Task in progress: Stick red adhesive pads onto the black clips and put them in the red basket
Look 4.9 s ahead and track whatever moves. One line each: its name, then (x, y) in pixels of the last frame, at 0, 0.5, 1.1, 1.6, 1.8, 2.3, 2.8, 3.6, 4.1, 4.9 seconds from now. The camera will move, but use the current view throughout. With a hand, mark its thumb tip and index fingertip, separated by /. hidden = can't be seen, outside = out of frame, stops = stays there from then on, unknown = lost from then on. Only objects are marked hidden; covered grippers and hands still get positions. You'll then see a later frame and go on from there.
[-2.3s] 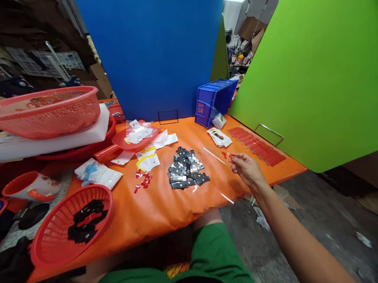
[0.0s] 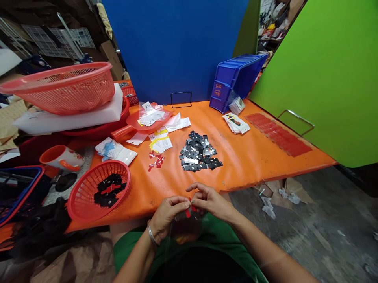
clear plastic backing sheet: (185, 226) (176, 234) (175, 236) (177, 236) (179, 230) (209, 167) (242, 148) stops
red adhesive pad: (194, 208) (189, 210) (190, 208) (193, 211) (199, 217) (228, 146) (215, 161) (194, 185) (188, 194) (188, 191)
red adhesive pad: (188, 213) (184, 216) (183, 214) (183, 215) (180, 208) (216, 163) (255, 142) stops
left hand: (190, 203)/(191, 205) (189, 208)/(191, 207) (187, 205)/(188, 207) (189, 207)/(190, 208) (185, 200)/(185, 201) (195, 171)/(192, 163) (193, 161)/(192, 157) (182, 189)/(177, 187) (189, 195)/(180, 187) (188, 193)/(180, 185)
right hand: (191, 200)/(188, 191) (194, 207)/(186, 208) (195, 204)/(186, 195) (196, 207)/(190, 206) (204, 213)/(197, 213) (225, 165)/(231, 148) (265, 138)/(279, 127) (197, 184)/(200, 185) (190, 192)/(192, 193) (188, 189)/(192, 193)

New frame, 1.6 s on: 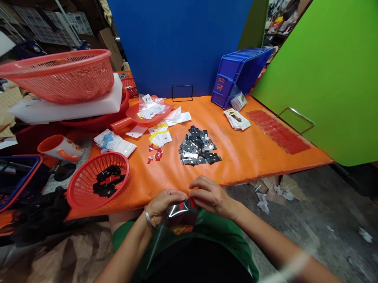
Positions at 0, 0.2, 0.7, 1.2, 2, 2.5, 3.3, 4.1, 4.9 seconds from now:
clear plastic backing sheet: (174, 226) (176, 220) (208, 161) (241, 144) stops
red adhesive pad: (191, 202) (197, 207) (228, 141) (214, 155) (193, 178) (186, 186) stops
red adhesive pad: (181, 206) (178, 199) (214, 158) (255, 138) stops
black clip: hidden hidden hidden hidden (175, 180) (176, 181) (177, 181) (182, 186) (182, 187)
left hand: (187, 198)/(189, 199) (183, 192)/(184, 193) (194, 164)/(192, 157) (192, 155)/(192, 152) (181, 182)/(176, 179) (187, 187)/(179, 180) (187, 185)/(179, 178) (189, 193)/(191, 183) (189, 193)/(192, 184)
right hand: (194, 198)/(188, 197) (202, 204)/(195, 204) (225, 159)/(231, 142) (265, 134)/(280, 124) (195, 177)/(199, 178) (188, 185)/(190, 185) (187, 181)/(190, 185) (184, 185)/(187, 186) (185, 186)/(187, 187)

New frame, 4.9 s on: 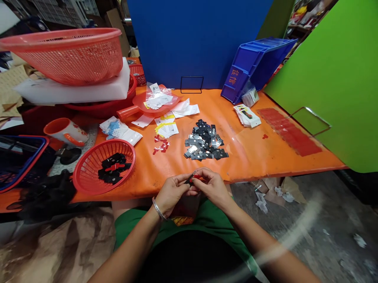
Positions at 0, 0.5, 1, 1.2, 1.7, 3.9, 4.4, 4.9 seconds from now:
clear plastic backing sheet: (250, 141) (250, 141) (250, 141) (250, 141) (250, 141) (251, 140) (256, 143) (268, 195)
red adhesive pad: (196, 178) (195, 178) (195, 175) (194, 173) (193, 170) hidden hidden hidden
red adhesive pad: (265, 136) (265, 136) (265, 136) (265, 136) (265, 136) (265, 136) (272, 136) (272, 170)
black clip: (190, 179) (191, 177) (191, 173) (190, 172) (190, 172) hidden hidden hidden
left hand: (197, 186)/(199, 177) (196, 181)/(199, 175) (196, 175)/(198, 170) (195, 175)/(196, 169) (194, 174)/(194, 169) unknown
right hand: (192, 178)/(195, 180) (195, 178)/(194, 180) (199, 176)/(195, 176) (199, 177)/(193, 174) (200, 174)/(197, 169) (258, 141)/(255, 141) (269, 137)/(273, 139) (283, 174)/(274, 173)

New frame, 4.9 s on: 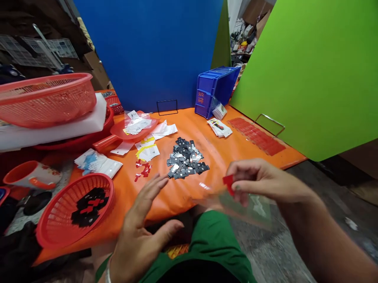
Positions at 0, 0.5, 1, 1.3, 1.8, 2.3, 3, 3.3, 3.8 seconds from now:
clear plastic backing sheet: (236, 206) (156, 247) (161, 252) (166, 257) (164, 256) (149, 281) (165, 262) (169, 257) (186, 241)
red adhesive pad: (229, 183) (171, 214) (167, 215) (170, 221) (172, 216) (174, 219) (176, 224) (178, 229) (192, 217)
left hand: (175, 214)/(165, 181) (164, 221)/(168, 215) (164, 220)/(166, 212) (170, 224)/(174, 219) (171, 221)/(173, 217) (176, 235)/(178, 237) (173, 224)/(176, 222) (175, 226)/(177, 226) (175, 222)/(176, 218)
right hand: (233, 187)/(231, 185) (171, 218)/(175, 216) (172, 213)/(168, 210) (169, 220)/(172, 217) (174, 216)/(176, 218) (178, 233)/(171, 237) (183, 225)/(173, 210) (180, 222)/(173, 222) (196, 217)/(194, 209)

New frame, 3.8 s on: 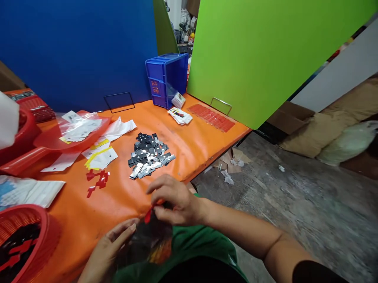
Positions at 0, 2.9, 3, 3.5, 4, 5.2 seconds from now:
red adhesive pad: (149, 214) (237, 151) (226, 148) (157, 166) (130, 202) (130, 209)
black clip: hidden (131, 175) (129, 172) (124, 172) (121, 204) (128, 208)
left hand: (140, 225)/(143, 219) (127, 182)/(125, 179) (132, 173)/(130, 172) (127, 175)/(127, 173) (124, 209)/(127, 200) (131, 214)/(136, 201)
right hand: (153, 212)/(150, 205) (235, 151)/(238, 151) (225, 151)/(228, 150) (156, 165)/(163, 165) (128, 198)/(137, 194) (134, 206)/(135, 205)

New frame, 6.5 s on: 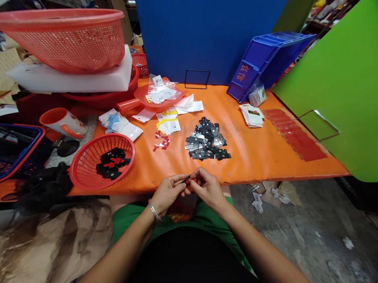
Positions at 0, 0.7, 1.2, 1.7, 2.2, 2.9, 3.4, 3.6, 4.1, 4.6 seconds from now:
left hand: (191, 186)/(194, 177) (191, 185)/(194, 177) (191, 183)/(193, 177) (192, 181)/(193, 176) (187, 177)/(188, 171) (192, 179)/(194, 173) stops
right hand: (192, 181)/(192, 180) (191, 180)/(192, 181) (192, 181)/(192, 181) (192, 181)/(192, 183) (192, 182)/(187, 181) (199, 174)/(196, 175) (201, 174)/(196, 176) (201, 174)/(197, 176) (200, 176)/(195, 176) (200, 173)/(205, 158)

